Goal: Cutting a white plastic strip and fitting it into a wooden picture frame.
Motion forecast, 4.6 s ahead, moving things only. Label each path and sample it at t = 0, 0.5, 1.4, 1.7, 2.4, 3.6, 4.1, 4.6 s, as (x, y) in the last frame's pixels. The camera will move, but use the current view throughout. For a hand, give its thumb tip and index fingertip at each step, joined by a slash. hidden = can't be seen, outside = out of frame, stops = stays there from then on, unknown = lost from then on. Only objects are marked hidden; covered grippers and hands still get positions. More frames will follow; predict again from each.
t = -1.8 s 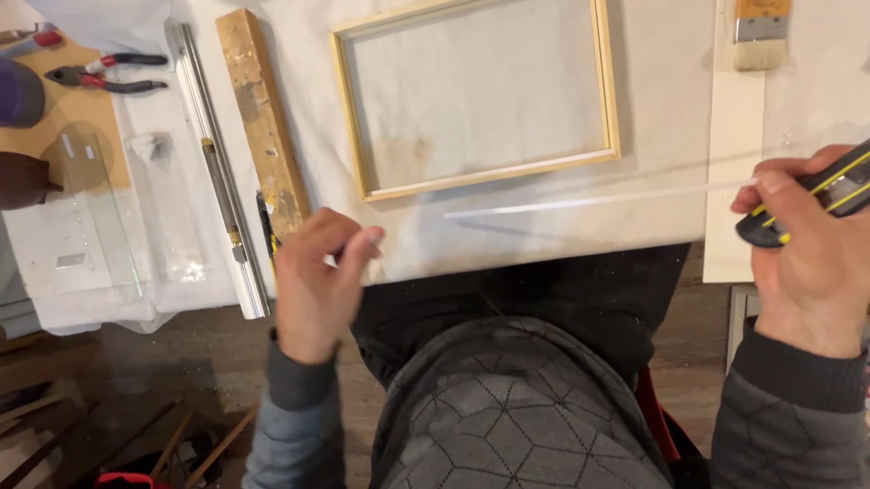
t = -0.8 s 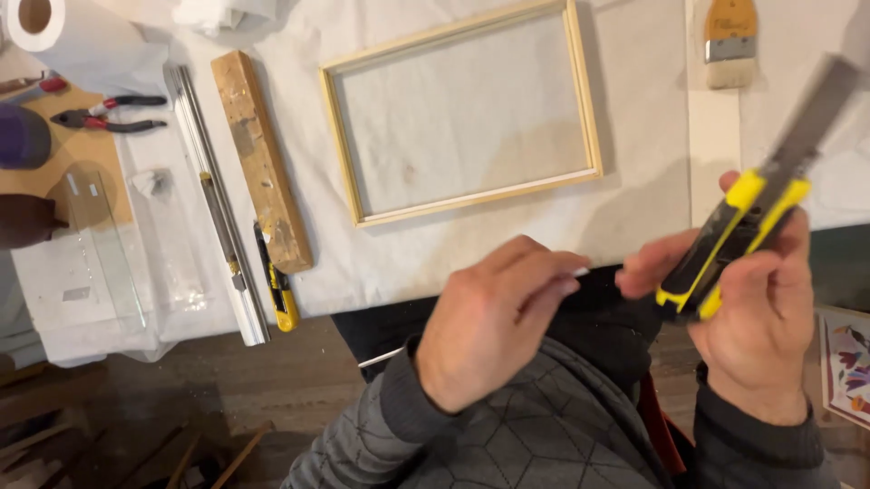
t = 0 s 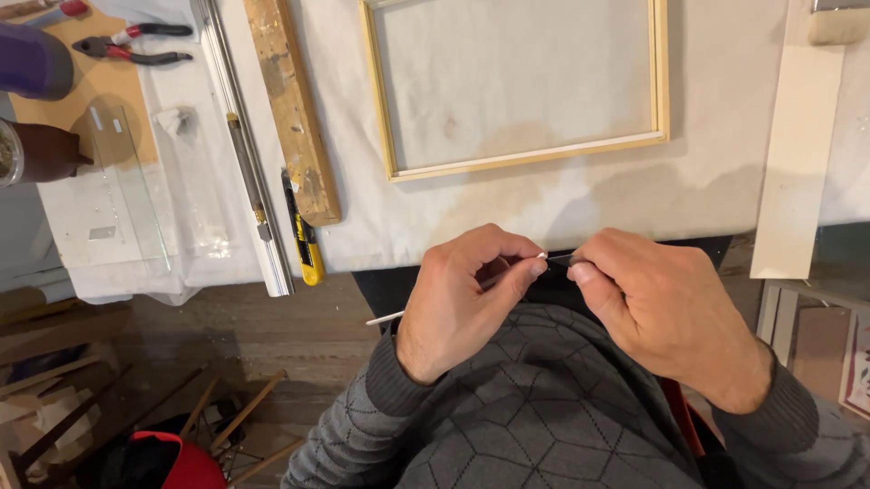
thin white plastic strip: (462, 288) (452, 287) (453, 287) (455, 286) (457, 267) (353, 214) (374, 234) (396, 253)
large black and yellow utility knife: (612, 272) (600, 273) (617, 283) (617, 301) (616, 305) (793, 287) (858, 345) outside
clear tape backing film: hidden hidden hidden hidden (557, 240) (688, 183) (794, 237) outside
left hand: (538, 265)/(531, 257) (534, 264)/(529, 253) (539, 279)/(539, 246) (542, 274)/(540, 245) (512, 265)/(505, 233) (186, 231)/(207, 226) unknown
right hand: (579, 272)/(586, 272) (566, 264)/(582, 269) (580, 284)/(579, 278) (566, 266)/(550, 260) (583, 266)/(577, 265) (831, 203)/(819, 207) unknown

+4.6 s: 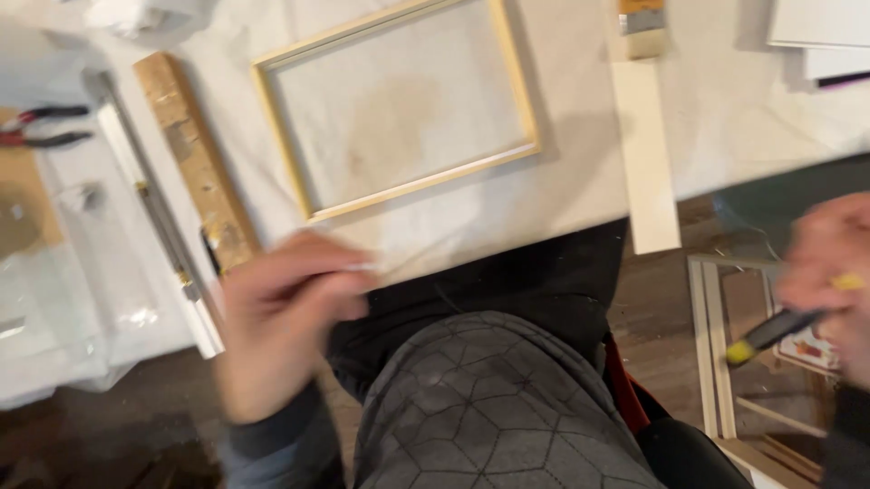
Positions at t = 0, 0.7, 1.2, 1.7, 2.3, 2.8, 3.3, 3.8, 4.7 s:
thin white plastic strip: (306, 278) (384, 296) (359, 289) (358, 285) (356, 284) (351, 281) (354, 281) (380, 297) (438, 275)
large black and yellow utility knife: (788, 321) (561, 302) hidden hidden hidden hidden hidden (522, 361) (547, 270)
left hand: (350, 277)/(358, 262) (449, 286)/(453, 267) (459, 318)/(454, 296) (458, 315)/(453, 294) (461, 315)/(452, 297) (462, 319)/(454, 299) (465, 322)/(460, 303) (426, 287)/(428, 273) (464, 249)/(471, 250)
right hand: (769, 258)/(776, 272) (560, 291)/(533, 274) (487, 298)/(476, 275) (484, 293)/(481, 280) (483, 293)/(480, 281) (479, 296)/(481, 280) (480, 299)/(481, 282) (530, 322)/(490, 326) (547, 283)/(527, 226)

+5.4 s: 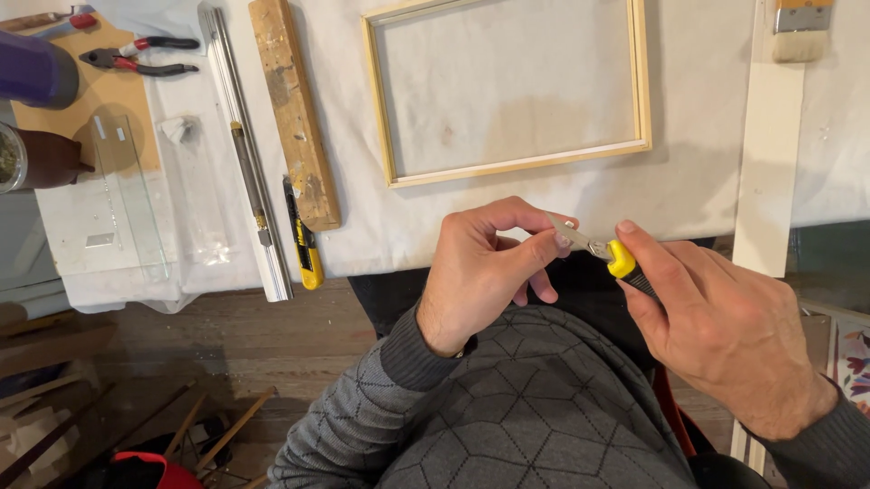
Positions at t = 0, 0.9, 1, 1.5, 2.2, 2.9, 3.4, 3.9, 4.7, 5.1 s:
thin white plastic strip: (523, 258) (524, 258) (524, 258) (528, 249) (536, 251) (540, 250) (512, 264) (504, 266) (504, 267) (539, 254)
large black and yellow utility knife: (636, 274) (638, 276) (636, 278) (639, 284) (641, 287) (643, 284) (706, 279) (715, 231) (688, 239) (664, 278)
left hand: (556, 237)/(566, 236) (559, 240)/(570, 238) (560, 241)/(567, 241) (563, 247)/(566, 245) (568, 251)/(577, 249) (576, 248)/(587, 239) (587, 247)/(590, 235) (604, 260)/(613, 229) (597, 255)/(609, 227) (591, 249)/(593, 239)
right hand: (634, 293)/(625, 225) (635, 294)/(625, 228) (634, 295)/(625, 229) (637, 297)/(628, 232) (636, 297)/(636, 237) (637, 292)/(641, 232) (672, 274)/(707, 237) (654, 255)/(657, 235) (631, 262)/(646, 238) (634, 274)/(656, 241)

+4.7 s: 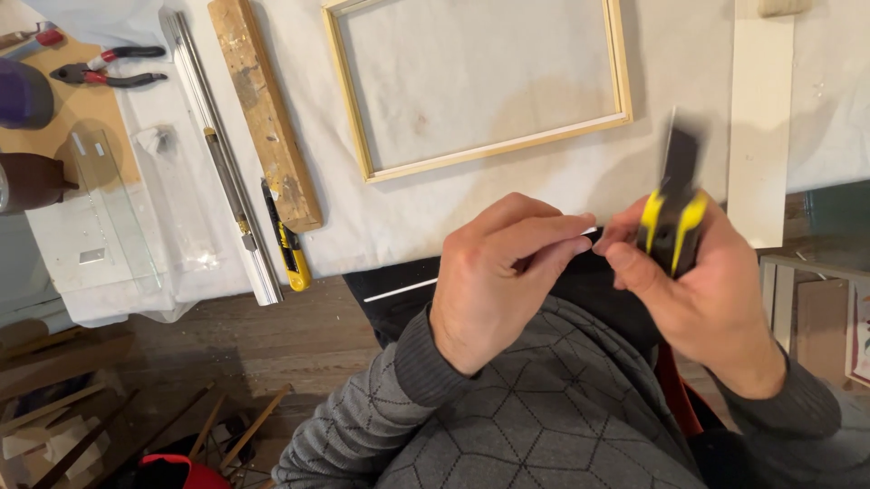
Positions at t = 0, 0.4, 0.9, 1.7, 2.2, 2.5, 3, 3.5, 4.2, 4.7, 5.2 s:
thin white plastic strip: (481, 265) (517, 248) (518, 246) (495, 264) (495, 263) (500, 268) (471, 210) (504, 188) (522, 212) (526, 221) (537, 238)
large black and yellow utility knife: (673, 221) (652, 263) (649, 264) (649, 271) (664, 259) (762, 224) (618, 264) (770, 168) (789, 168) (771, 186) (770, 189)
left hand: (576, 246)/(586, 216) (570, 240)/(572, 229) (565, 238)/(568, 228) (567, 251)/(575, 235) (574, 249)/(577, 235) (582, 246)/(584, 232) (387, 160)/(387, 149) (299, 193)/(312, 194) (545, 221)/(547, 197) (552, 216)/(545, 208) (399, 201)/(397, 203)
right hand: (615, 250)/(630, 223) (621, 261)/(641, 225) (628, 266)/(641, 221) (628, 272)/(644, 226) (646, 254)/(675, 224) (693, 228)/(689, 230) (576, 287)/(579, 273) (690, 182)/(705, 165) (688, 180)/(708, 156) (665, 192)/(694, 169) (663, 191)/(692, 174)

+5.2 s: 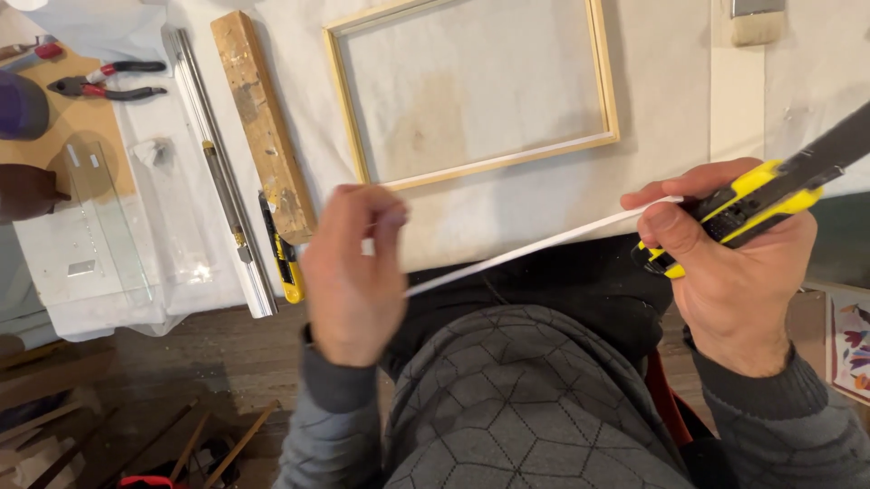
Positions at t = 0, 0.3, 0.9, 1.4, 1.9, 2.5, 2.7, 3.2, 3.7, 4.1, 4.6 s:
thin white plastic strip: (533, 249) (524, 268) (485, 273) (440, 260) (453, 262) (453, 258) (452, 259) (449, 258) (448, 256) (446, 296) (482, 265)
large black and yellow utility knife: (754, 204) (723, 192) (665, 213) (627, 293) hidden hidden hidden hidden hidden (595, 387) (619, 272)
left hand: (398, 212)/(396, 213) (351, 264)/(337, 275) (534, 259)/(536, 197) (552, 292)/(555, 276) (585, 343)/(583, 308) (580, 336)/(583, 305) (579, 335)/(581, 303) (573, 335)/(578, 311) (575, 334)/(575, 309) (519, 281)/(523, 271) (532, 243)/(537, 242)
right hand: (653, 205)/(681, 188) (628, 209)/(648, 189) (616, 232)/(632, 169) (630, 271)/(628, 252) (584, 319)/(607, 288) (579, 314)/(606, 287) (576, 321)/(604, 291) (575, 319)/(607, 294) (575, 317)/(605, 292) (642, 326)/(588, 324) (604, 285)/(610, 220)

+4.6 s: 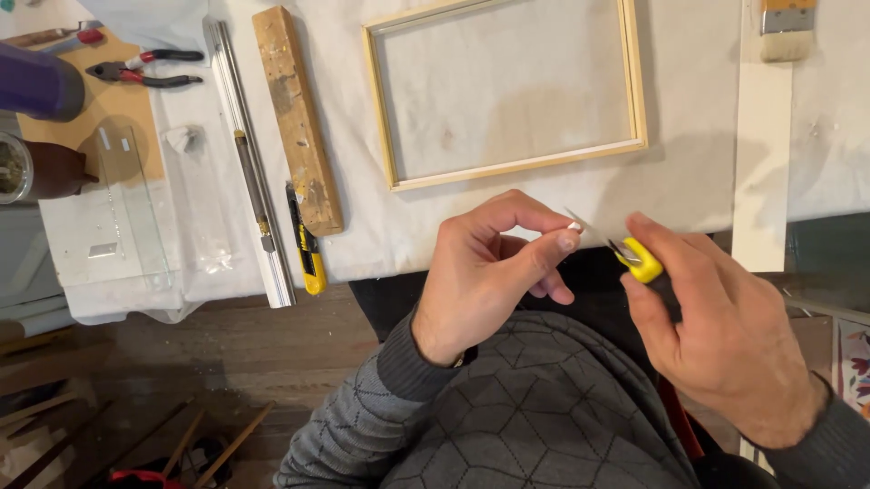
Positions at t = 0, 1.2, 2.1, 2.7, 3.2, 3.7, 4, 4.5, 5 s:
thin white plastic strip: (514, 258) (520, 253) (508, 269) (502, 274) (511, 272) (487, 265) (494, 233) (535, 136) (544, 33)
large black and yellow utility knife: (648, 269) (643, 265) (647, 276) (651, 283) (689, 262) (751, 145) (763, 153) stops
left hand: (565, 238)/(569, 238) (566, 232)/(573, 234) (572, 251)/(583, 244) (572, 260)/(587, 247) (590, 252)/(592, 237) (601, 258)/(611, 234) (601, 237)/(616, 188) (500, 139)/(505, 99) (323, 43)/(320, 34)
right hand: (631, 282)/(643, 218) (644, 287)/(632, 210) (647, 293)/(639, 219) (647, 298)/(647, 220) (664, 256)/(701, 205) (728, 171)/(766, 138) (624, 244)/(626, 216) (677, 144)/(689, 136) (696, 46)/(700, 37)

